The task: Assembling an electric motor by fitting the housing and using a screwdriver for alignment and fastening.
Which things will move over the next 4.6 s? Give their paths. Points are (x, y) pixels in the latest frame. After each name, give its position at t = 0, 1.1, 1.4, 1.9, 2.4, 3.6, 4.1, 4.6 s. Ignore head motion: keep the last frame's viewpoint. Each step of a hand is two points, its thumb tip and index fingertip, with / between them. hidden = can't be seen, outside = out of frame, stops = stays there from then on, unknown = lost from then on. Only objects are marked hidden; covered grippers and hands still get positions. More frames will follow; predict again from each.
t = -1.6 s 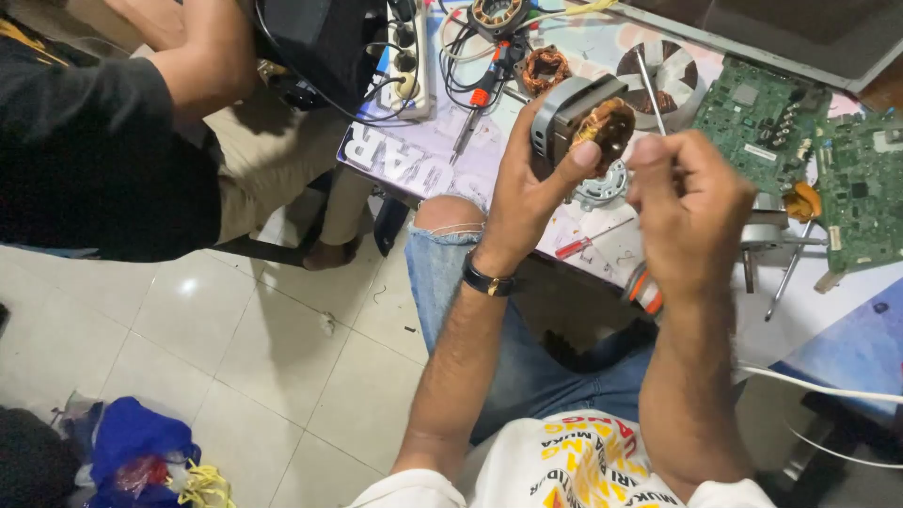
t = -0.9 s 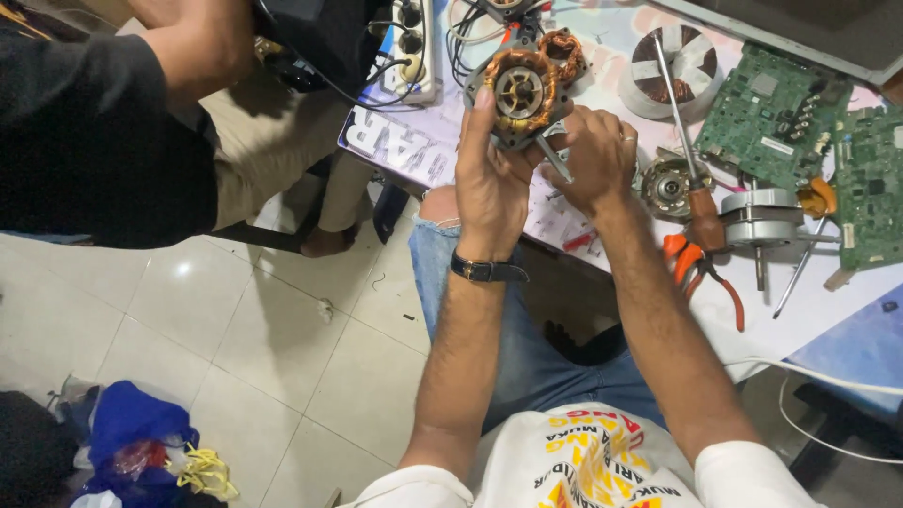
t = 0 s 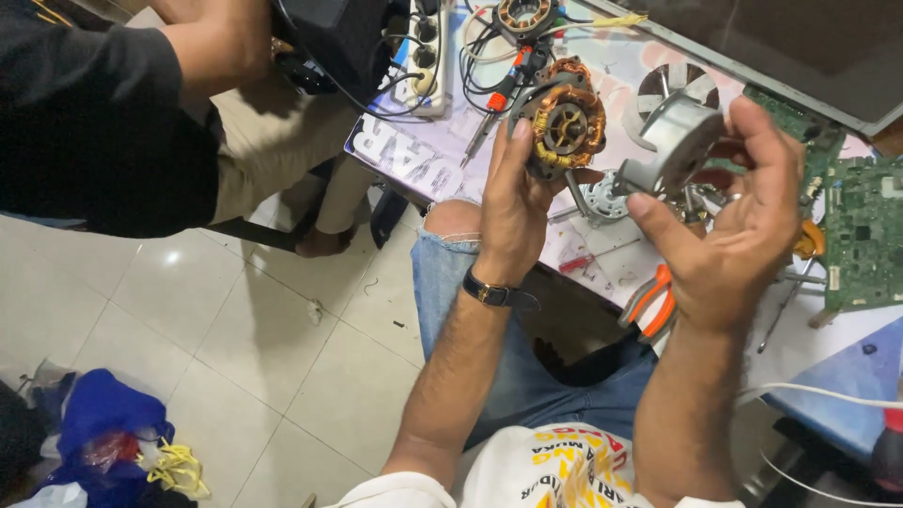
electric motor body with copper windings and shaft: (560, 124) (585, 147) (591, 151) (594, 154) (589, 161) (583, 155) (580, 151) (586, 148)
silver vented motor end cap: (674, 144) (626, 162) (647, 161) (657, 152) (635, 159) (629, 166) (620, 160) (625, 160)
left hand: (526, 125)/(551, 103) (538, 133)/(592, 118) (539, 133)/(597, 117) (542, 132)/(611, 125) (556, 130)/(611, 124) (541, 133)/(595, 108) (544, 130)/(600, 111) (565, 139)/(594, 142)
right hand: (636, 189)/(741, 107) (612, 203)/(659, 120) (635, 204)/(686, 114) (670, 198)/(683, 109) (660, 198)/(647, 117) (601, 200)/(669, 128) (595, 197)/(653, 116) (585, 197)/(664, 120)

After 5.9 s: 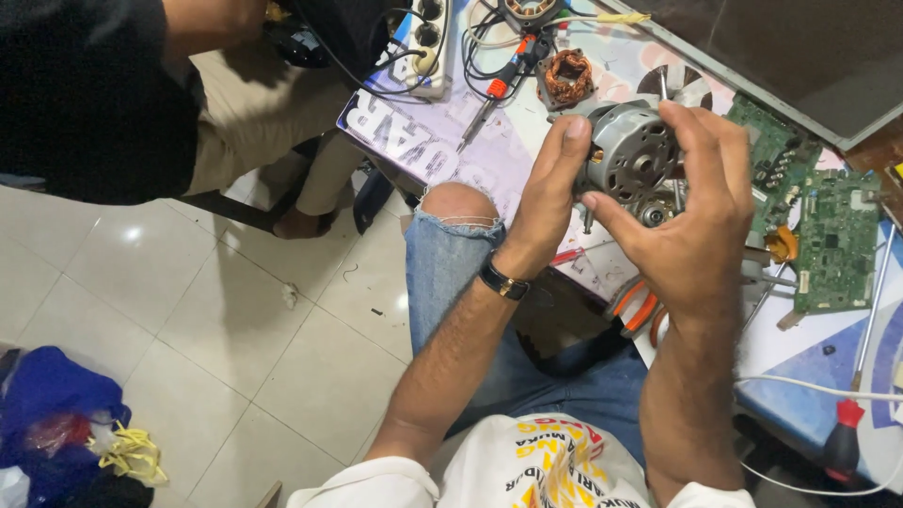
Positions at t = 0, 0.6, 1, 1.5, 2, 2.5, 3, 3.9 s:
electric motor body with copper windings and shaft: (600, 141) (600, 136) (590, 138) (592, 140) (592, 135) (585, 133) (587, 131) (641, 133)
silver vented motor end cap: (632, 152) (633, 153) (620, 151) (626, 152) (624, 149) (618, 146) (620, 145) (639, 177)
left hand: (578, 121)/(596, 143) (580, 119)/(607, 130) (569, 116)/(594, 105) (568, 118)/(596, 106) (562, 114)/(597, 103) (558, 115)/(594, 102) (561, 118)/(580, 141) (629, 200)/(633, 124)
right hand: (585, 190)/(663, 105) (592, 179)/(666, 105) (606, 187)/(631, 111) (614, 190)/(634, 117) (601, 183)/(648, 105) (597, 180)/(640, 102) (592, 181)/(636, 108) (638, 218)/(679, 113)

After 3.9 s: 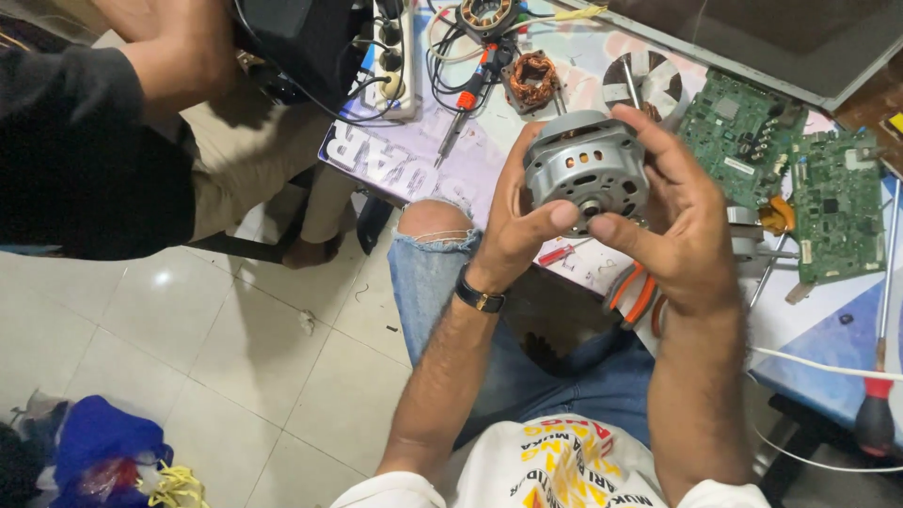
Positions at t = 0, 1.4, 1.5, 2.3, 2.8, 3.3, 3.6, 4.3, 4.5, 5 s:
electric motor body with copper windings and shaft: (581, 138) (511, 127) (510, 127) (511, 130) (513, 129) (502, 126) (508, 126) (493, 126) (487, 135) (489, 141)
silver vented motor end cap: (587, 181) (521, 136) (518, 137) (516, 131) (518, 129) (510, 123) (517, 126) (473, 138) (456, 149) (450, 166)
small metal screw: hidden hidden hidden (585, 137) (565, 138) (553, 138) (564, 136) hidden hidden hidden
left hand: (574, 207)/(576, 129) (516, 142)/(509, 101) (512, 136)/(513, 102) (494, 121)/(533, 106) (494, 118)/(537, 112) (481, 119)/(509, 97) (493, 127)/(504, 96) (439, 139)/(510, 89) (416, 151)/(498, 114) (403, 163)/(517, 128)
right hand: (590, 222)/(619, 113) (576, 143)/(570, 147) (568, 131)/(568, 144) (591, 128)/(601, 130) (563, 135)/(570, 135) (551, 139)/(557, 137) (558, 136)/(571, 123) (595, 130)/(591, 120) (560, 152)/(564, 135) (591, 140)/(564, 129)

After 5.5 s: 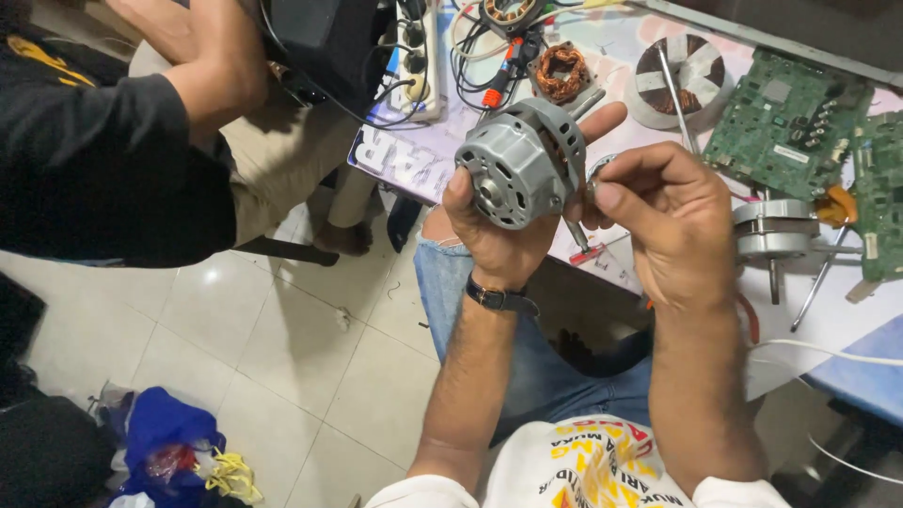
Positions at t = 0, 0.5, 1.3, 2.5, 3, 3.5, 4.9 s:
electric motor body with copper windings and shaft: (543, 152) (561, 157) (558, 162) (588, 250) (585, 279) (612, 224) (518, 269)
silver vented motor end cap: (505, 176) (525, 183) (519, 185) (580, 305) (575, 335) (606, 266) (532, 293)
small metal screw: hidden hidden hidden (646, 275) (653, 261) (659, 249) (555, 265)
left hand: (465, 173)/(564, 121) (487, 179)/(578, 129) (474, 180)/(575, 129) (593, 306)/(589, 214) (549, 336)/(585, 261) (617, 294)/(617, 184) (543, 305)/(544, 253)
right hand: (594, 187)/(608, 173) (594, 194)/(610, 181) (589, 212)/(615, 190) (640, 277)/(696, 242) (638, 306)/(693, 279) (659, 257)/(718, 230) (556, 254)/(579, 215)

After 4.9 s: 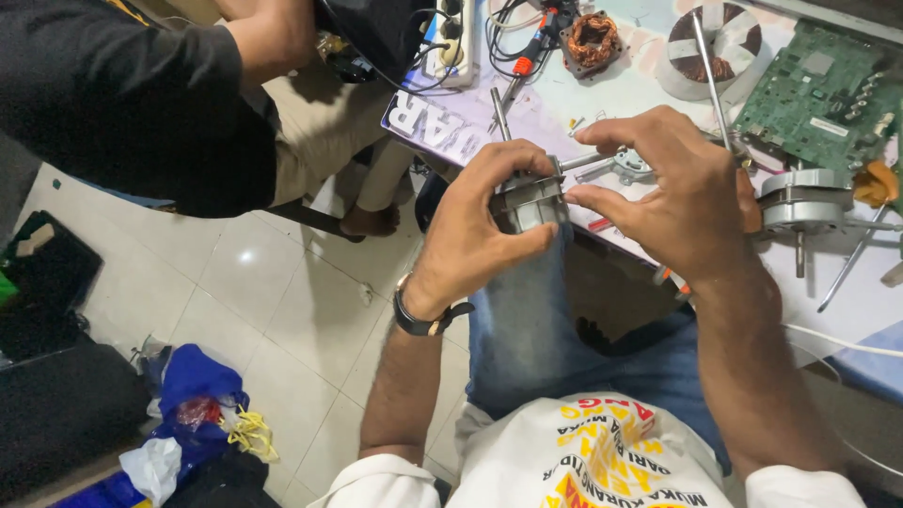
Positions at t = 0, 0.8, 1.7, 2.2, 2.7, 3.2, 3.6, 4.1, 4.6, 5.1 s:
electric motor body with copper windings and shaft: (525, 189) (508, 182) (481, 186) (480, 188) (480, 189) (490, 192) (492, 191) (495, 190) stops
silver vented motor end cap: (536, 213) (521, 203) (496, 203) (493, 205) (494, 204) (502, 209) (504, 209) stops
long screwdriver with brown handle: (722, 124) (728, 147) (655, 300) (634, 292) (638, 292) (636, 310) (631, 310) (632, 305) (632, 300) (642, 311)
small metal screw: (560, 186) hidden (513, 183) (514, 184) (516, 184) (524, 185) (526, 185) (527, 184) stops
left hand: (547, 225)/(551, 173) (533, 206)/(519, 166) (508, 208)/(493, 169) (510, 208)/(493, 168) (512, 207)/(496, 167) (517, 214)/(506, 172) (522, 213)/(508, 171) (523, 213)/(510, 165) (526, 209)/(510, 162) (523, 211)/(518, 163)
right hand: (564, 186)/(588, 142) (704, 188)/(741, 156) (711, 380)/(708, 347) (685, 361)/(675, 333) (682, 351)/(682, 324) (671, 398)/(692, 347) (677, 381)/(669, 358) (671, 374)/(678, 346) (673, 371)/(684, 344) (692, 376)/(683, 354)

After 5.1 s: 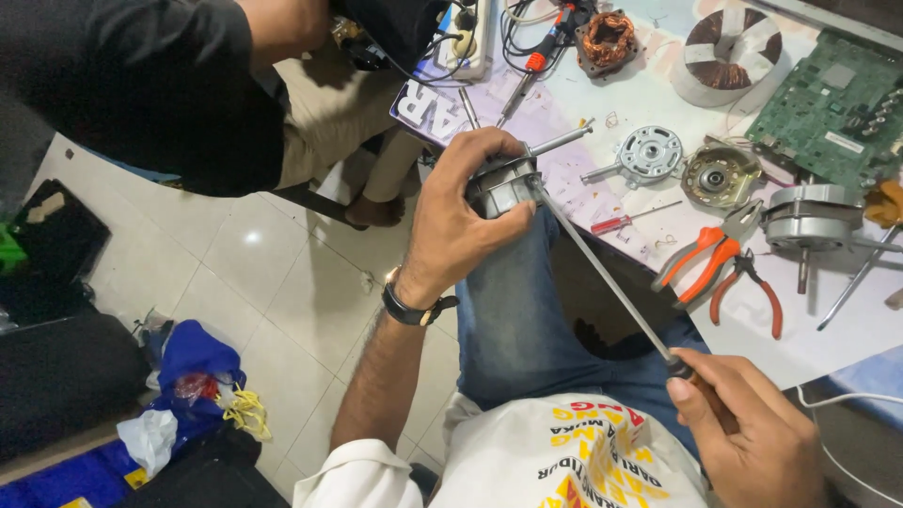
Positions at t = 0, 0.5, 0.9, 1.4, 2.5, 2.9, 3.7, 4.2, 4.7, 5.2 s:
electric motor body with copper windings and shaft: (499, 175) (503, 172) (508, 175) (499, 169) (507, 179) (510, 181) (512, 185) (518, 189) (519, 188) (521, 195)
silver vented motor end cap: (508, 196) (510, 193) (515, 198) (504, 191) (515, 200) (518, 202) (520, 206) (526, 210) stops
long screwdriver with brown handle: (638, 313) (635, 315) (642, 315) (644, 310) (662, 326) (661, 322) (640, 321) (649, 314) (652, 309) (625, 337)
small metal screw: (536, 181) (534, 178) (539, 188) (533, 181) (538, 186) (541, 188) (541, 188) (546, 192) (547, 191) (550, 204)
left hand: (523, 204)/(521, 155) (526, 203)/(521, 150) (544, 214)/(518, 161) (531, 203)/(515, 144) (547, 200)/(528, 151) (548, 202)/(529, 155) (551, 200)/(530, 155) (551, 200)/(535, 161) (553, 200)/(537, 163) (556, 208)/(541, 170)
right hand: (683, 382)/(676, 360) (687, 382)/(670, 360) (685, 381)/(679, 355) (681, 370)/(677, 347) (692, 381)/(721, 356) (679, 366)/(710, 355) (673, 380)/(661, 350) (676, 339)/(670, 323) (676, 330)/(677, 325) (643, 361)/(623, 374)

